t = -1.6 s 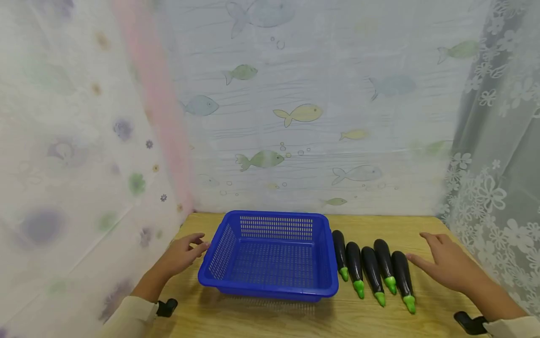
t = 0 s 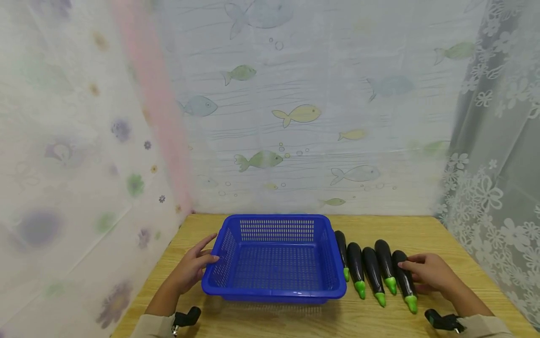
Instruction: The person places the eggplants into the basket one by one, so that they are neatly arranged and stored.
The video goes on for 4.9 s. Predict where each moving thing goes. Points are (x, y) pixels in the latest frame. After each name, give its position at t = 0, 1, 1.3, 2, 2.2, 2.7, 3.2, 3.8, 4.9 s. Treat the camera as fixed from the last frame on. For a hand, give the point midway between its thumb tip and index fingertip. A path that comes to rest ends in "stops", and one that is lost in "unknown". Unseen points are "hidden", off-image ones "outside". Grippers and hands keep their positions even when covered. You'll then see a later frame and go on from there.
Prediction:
dark eggplant with green stem: (405, 279) (385, 258) (376, 250) (349, 241) (340, 238) (321, 235) (299, 238) (274, 244) (247, 258)
right hand: (400, 261) (381, 237) (372, 231) (345, 222) (336, 221) (318, 219) (298, 221) (272, 227) (249, 244)

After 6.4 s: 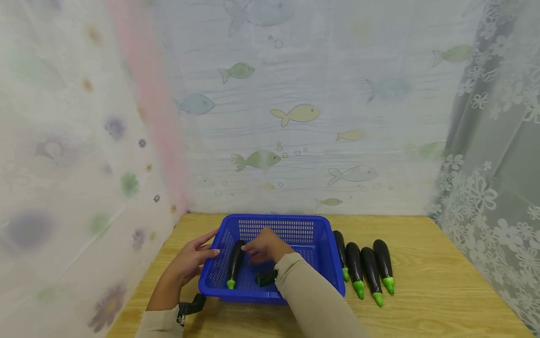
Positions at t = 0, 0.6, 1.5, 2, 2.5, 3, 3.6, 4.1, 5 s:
dark eggplant with green stem: (384, 265) (384, 265) (384, 265) (384, 265) (384, 265) (384, 265) (386, 266) (387, 265) (380, 251)
right hand: (244, 247) (242, 234) (311, 226) (355, 226) (376, 233) (386, 241) (384, 248) (386, 247) (379, 231)

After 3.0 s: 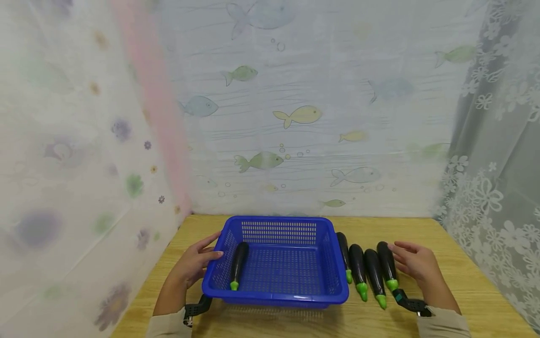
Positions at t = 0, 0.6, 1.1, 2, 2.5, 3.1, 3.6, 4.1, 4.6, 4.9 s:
dark eggplant with green stem: (388, 267) (388, 267) (389, 266) (381, 251) (364, 243) (343, 236) (323, 238) (304, 241) (287, 248) (281, 252)
right hand: (390, 242) (387, 250) (390, 248) (382, 233) (365, 225) (343, 218) (321, 220) (303, 223) (285, 231) (279, 236)

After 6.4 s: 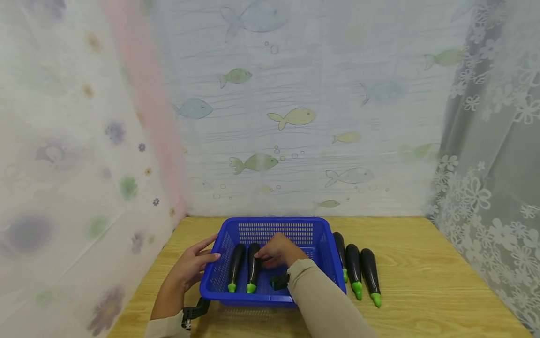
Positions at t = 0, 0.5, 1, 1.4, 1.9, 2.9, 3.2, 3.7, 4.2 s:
right hand: (256, 254) (254, 256) (254, 256) (255, 254) (257, 249) (271, 229) (289, 225) (335, 230) (359, 238)

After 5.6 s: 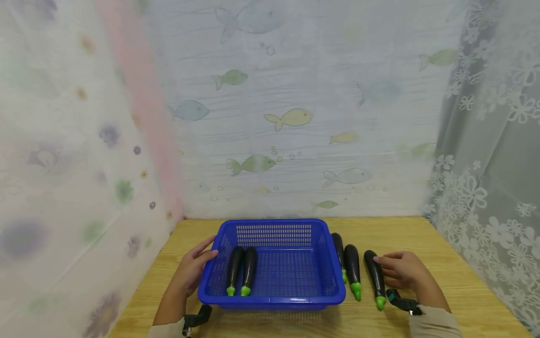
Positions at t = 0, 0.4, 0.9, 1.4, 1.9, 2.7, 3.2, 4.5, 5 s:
dark eggplant with green stem: (375, 278) (376, 278) (375, 276) (370, 268) (367, 255) (343, 245) (324, 243) (285, 251) (274, 258)
right hand: (377, 256) (374, 258) (374, 257) (371, 249) (366, 236) (341, 226) (323, 225) (282, 234) (273, 241)

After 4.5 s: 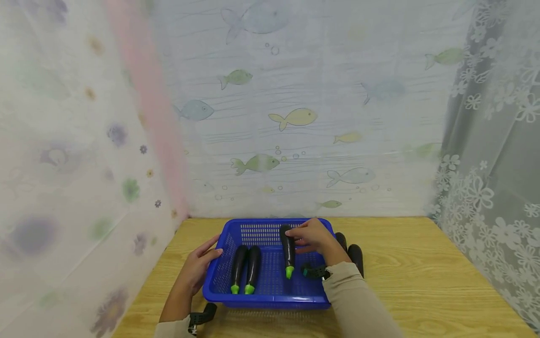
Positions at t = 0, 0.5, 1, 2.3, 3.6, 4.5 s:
dark eggplant with green stem: (289, 250) (278, 257) (270, 265) (266, 269) stops
right hand: (286, 233) (277, 240) (271, 249) (270, 252) (273, 237) (303, 224)

